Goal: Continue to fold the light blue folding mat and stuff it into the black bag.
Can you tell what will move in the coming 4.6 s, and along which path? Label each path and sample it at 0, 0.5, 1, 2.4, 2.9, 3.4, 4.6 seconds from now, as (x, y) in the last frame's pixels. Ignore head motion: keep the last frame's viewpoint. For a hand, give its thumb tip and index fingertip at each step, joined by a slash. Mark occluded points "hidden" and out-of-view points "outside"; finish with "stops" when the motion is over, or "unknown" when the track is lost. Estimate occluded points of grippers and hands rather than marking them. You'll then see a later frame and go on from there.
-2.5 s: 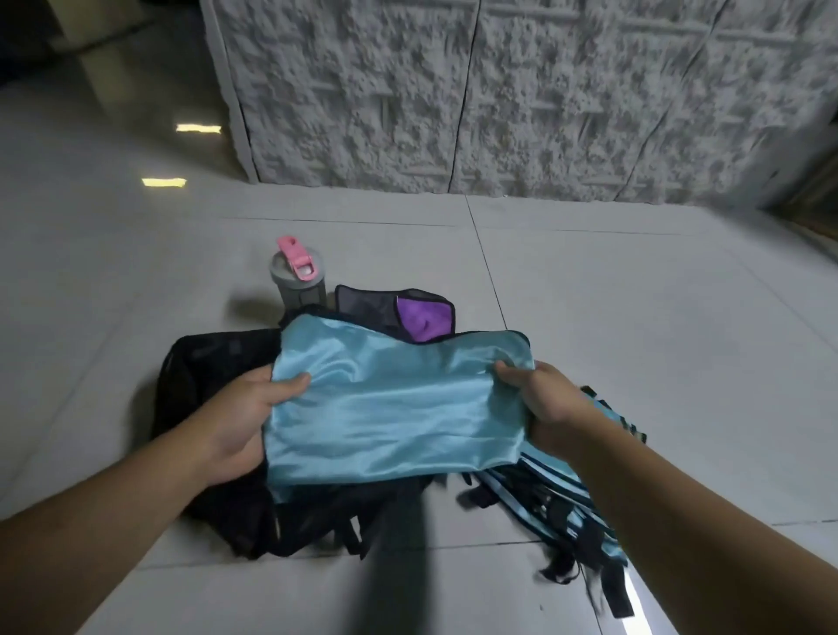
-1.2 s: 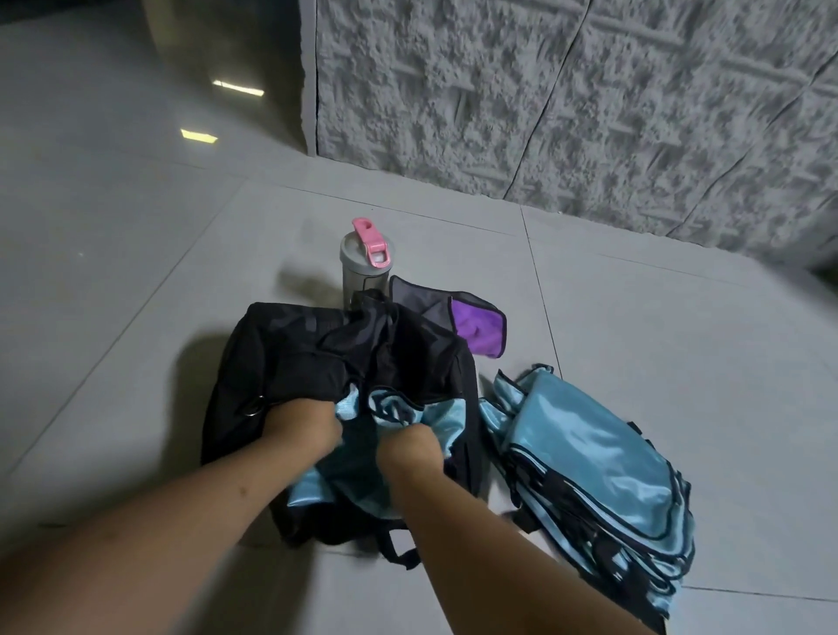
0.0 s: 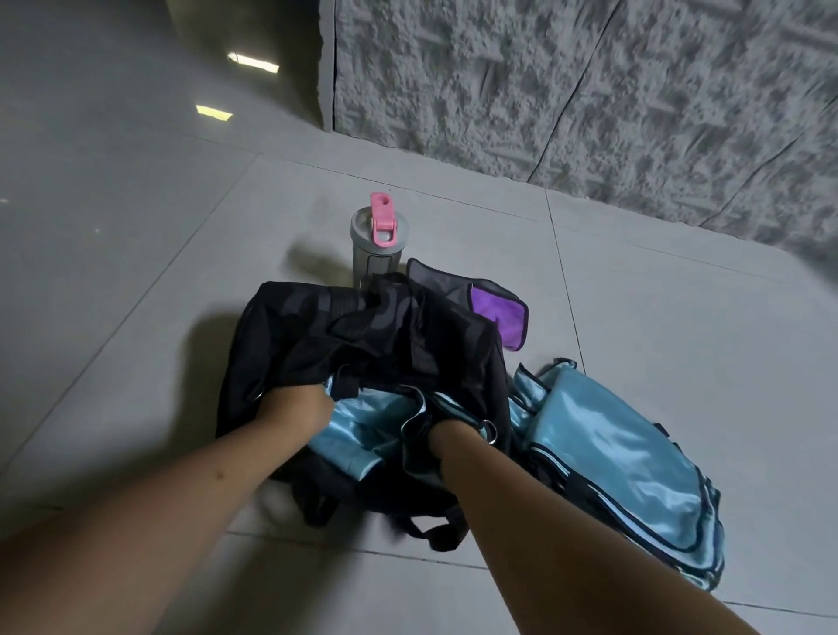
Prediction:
light blue satin mat with black trim: hidden (376, 452) (358, 445) (382, 411) (374, 433) (379, 436) (379, 427)
black duffel bag: (367, 367) (367, 367) (367, 367) (387, 355) (384, 366) (377, 376) (377, 376)

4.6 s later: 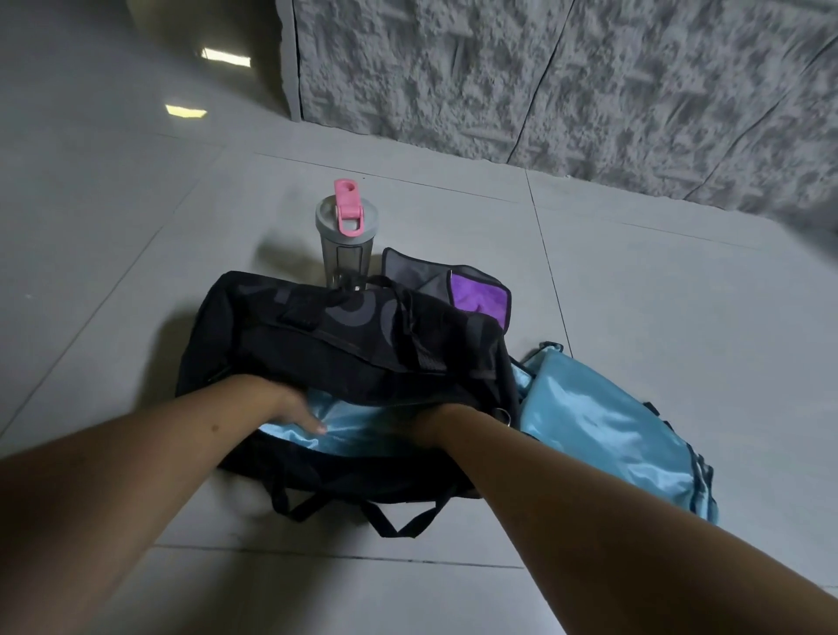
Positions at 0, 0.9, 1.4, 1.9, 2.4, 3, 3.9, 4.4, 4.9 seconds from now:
light blue satin mat with black trim: (360, 426) (273, 428) stops
light blue satin mat with black trim: (609, 432) (609, 432) (605, 436) (603, 443) (600, 440) (600, 470) (606, 478) (606, 489) (590, 479)
left hand: (328, 435)/(298, 401) (551, 403)/(545, 415) (542, 425)/(518, 405) (526, 438)/(520, 416) (536, 449)/(521, 440) (539, 500)/(540, 481) (536, 514)/(558, 454) (554, 516)/(534, 412) (551, 517)/(560, 465)
right hand: (401, 420)/(409, 392) (622, 447)/(612, 432) (673, 501)/(686, 504) (678, 493)/(684, 500) (664, 489)/(671, 501) (653, 524)/(679, 540) (645, 529)/(654, 534) (657, 526)/(658, 526) (632, 479)/(623, 464)

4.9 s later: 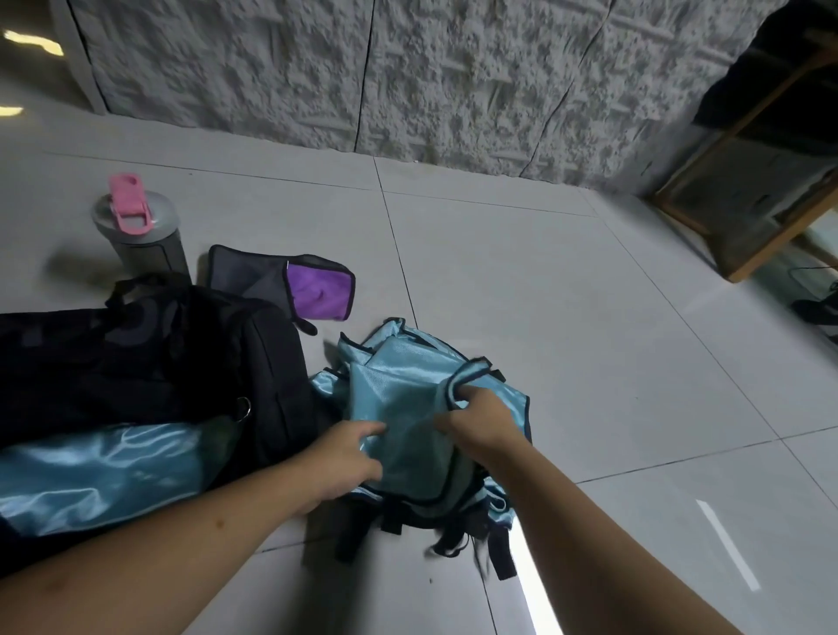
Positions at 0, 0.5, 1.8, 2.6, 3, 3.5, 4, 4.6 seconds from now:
light blue satin mat with black trim: (409, 432) (386, 462) (148, 505) (163, 507) (194, 438) (174, 450) (198, 422) hidden
light blue satin mat with black trim: (504, 403) (504, 403) (504, 403) (504, 403) (504, 403) (504, 403) (504, 403) (430, 409)
black duffel bag: (151, 393) (151, 393) (151, 393) (173, 394) (163, 378) (174, 386) (141, 390) (141, 390)
left hand: (377, 475)/(391, 427) (376, 402)/(352, 373) (83, 559)/(152, 466) (112, 507)/(159, 477) (142, 423)/(152, 421) (125, 418)/(139, 424) (185, 451)/(173, 458) (347, 425)/(342, 433)
right hand: (436, 423)/(433, 412) (414, 391)/(401, 404) (191, 464)/(151, 434) (192, 340)/(186, 341) (207, 310)/(195, 309) (181, 395)/(173, 389) (206, 478)/(191, 483) (480, 433)/(499, 419)

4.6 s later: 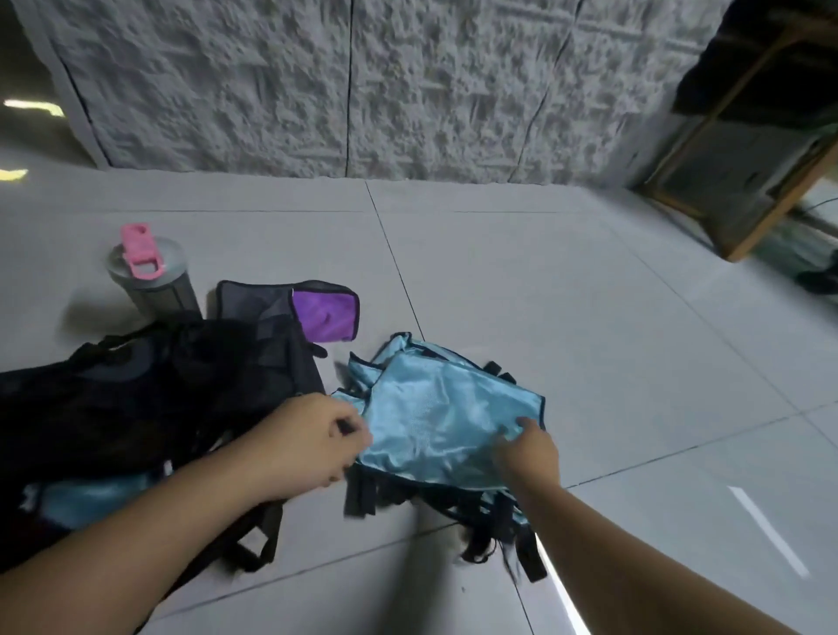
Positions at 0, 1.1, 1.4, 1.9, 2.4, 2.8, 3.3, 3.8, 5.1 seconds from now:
light blue satin mat with black trim: (445, 419) (455, 424) (453, 433) (392, 439) (418, 442) (415, 452) (318, 404) (159, 482) (171, 465)
black duffel bag: (151, 426) (151, 426) (151, 426) (151, 426) (151, 426) (151, 426) (151, 426) (151, 426) (217, 406)
left hand: (366, 442)/(362, 450) (389, 421)/(375, 426) (404, 462)/(388, 396) (393, 402)/(404, 415) (403, 465)/(373, 423) (409, 472)/(389, 431) (298, 421)/(283, 348) (113, 527)/(114, 483) (75, 451)/(64, 355)
right hand: (497, 438)/(514, 422) (525, 424)/(529, 422) (504, 443)/(518, 440) (418, 428)/(402, 396) (457, 422)/(465, 407) (421, 450)/(422, 455) (338, 398)/(324, 370) (176, 480)/(167, 448) (168, 407)/(164, 430)

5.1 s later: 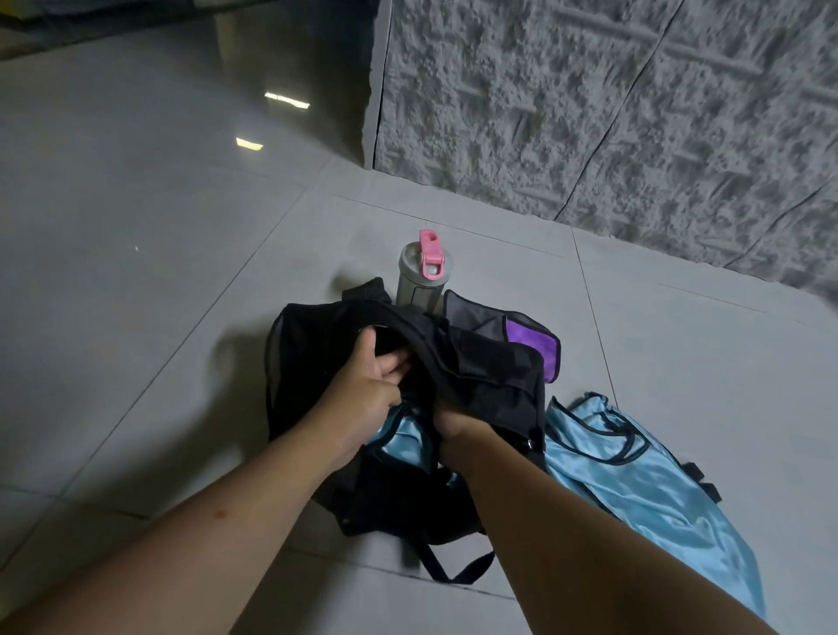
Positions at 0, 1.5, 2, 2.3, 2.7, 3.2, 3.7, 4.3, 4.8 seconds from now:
light blue satin mat with black trim: (406, 439) (409, 449) (428, 465) (407, 456) (379, 444) stops
light blue satin mat with black trim: (655, 498) (655, 498) (655, 498) (612, 496) (626, 505) (619, 514) (619, 530) (573, 509) (540, 509)
black duffel bag: (406, 393) (378, 395) stops
left hand: (384, 406)/(395, 327) (405, 457)/(383, 472) (435, 467)/(446, 471) (544, 433)/(553, 432) (624, 477)/(625, 463) (580, 491)/(577, 491) (639, 529)/(650, 510) (632, 429)/(644, 465) (586, 488)/(584, 447)
right hand: (421, 390)/(403, 405) (450, 460)/(447, 451) (583, 448)/(576, 459) (722, 590)/(727, 600) (742, 573)/(738, 596) (746, 558)/(743, 568) (723, 609)/(724, 618) (648, 517)/(633, 494) (625, 509)/(622, 497)

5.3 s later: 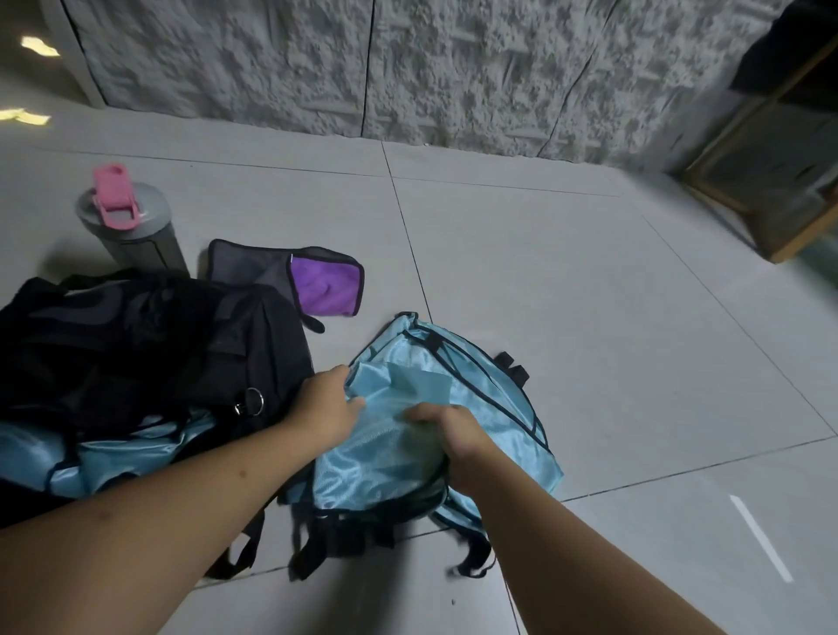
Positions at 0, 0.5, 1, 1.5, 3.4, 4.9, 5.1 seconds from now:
light blue satin mat with black trim: (380, 445) (389, 403) (166, 430) (109, 523) (145, 412) (150, 487) outside
black duffel bag: (151, 390) (151, 390) (151, 390) (151, 390) (126, 404) (95, 402) (95, 402)
left hand: (360, 396)/(347, 394) (350, 373)/(350, 357) (64, 433)/(149, 407) (66, 494)/(81, 404) (99, 400)/(85, 298) (132, 492)/(109, 490) (325, 427)/(314, 431)
right hand: (393, 424)/(399, 427) (407, 387)/(386, 387) (209, 398)/(188, 381) (135, 506)/(132, 506) (165, 365)/(188, 361) (108, 552)/(133, 551) (402, 407)/(400, 413)

